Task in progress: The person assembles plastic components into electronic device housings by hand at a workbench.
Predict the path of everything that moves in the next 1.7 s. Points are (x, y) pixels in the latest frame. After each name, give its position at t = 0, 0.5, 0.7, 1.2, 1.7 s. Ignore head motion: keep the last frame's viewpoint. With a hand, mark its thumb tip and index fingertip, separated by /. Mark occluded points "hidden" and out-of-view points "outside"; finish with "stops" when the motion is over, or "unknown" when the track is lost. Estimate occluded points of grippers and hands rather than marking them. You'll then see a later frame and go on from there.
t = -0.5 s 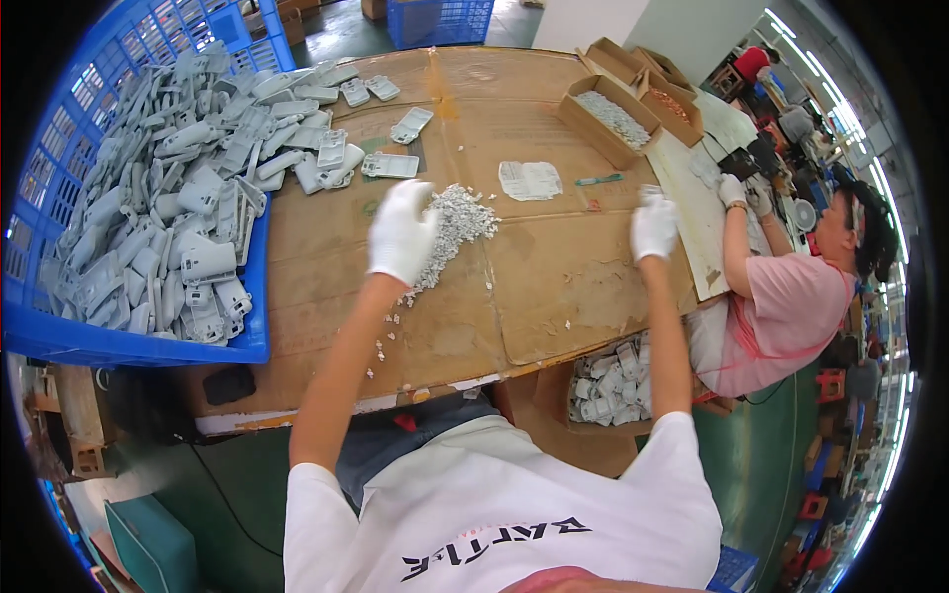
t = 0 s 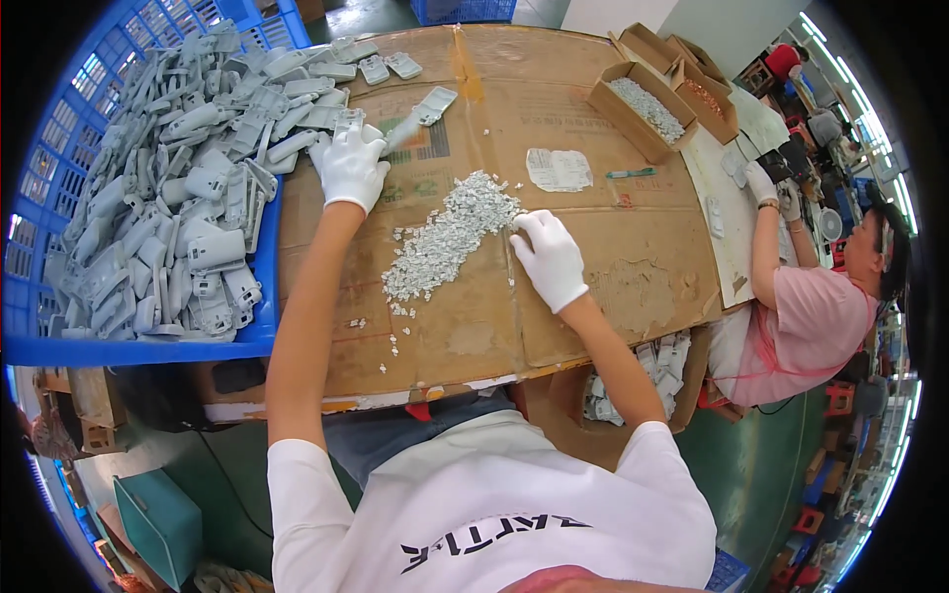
grey plastic housing shell: (348, 126) (334, 164) (336, 201) (356, 240) (308, 162)
left hand: (382, 163)/(379, 144) (352, 183)/(352, 186) (348, 208)/(348, 201) (356, 237)/(344, 211) (339, 181)/(321, 168)
right hand: (519, 237)/(524, 227) (509, 221)/(514, 220) (516, 227)/(518, 227) (479, 275)/(484, 272) (484, 284)/(478, 280)

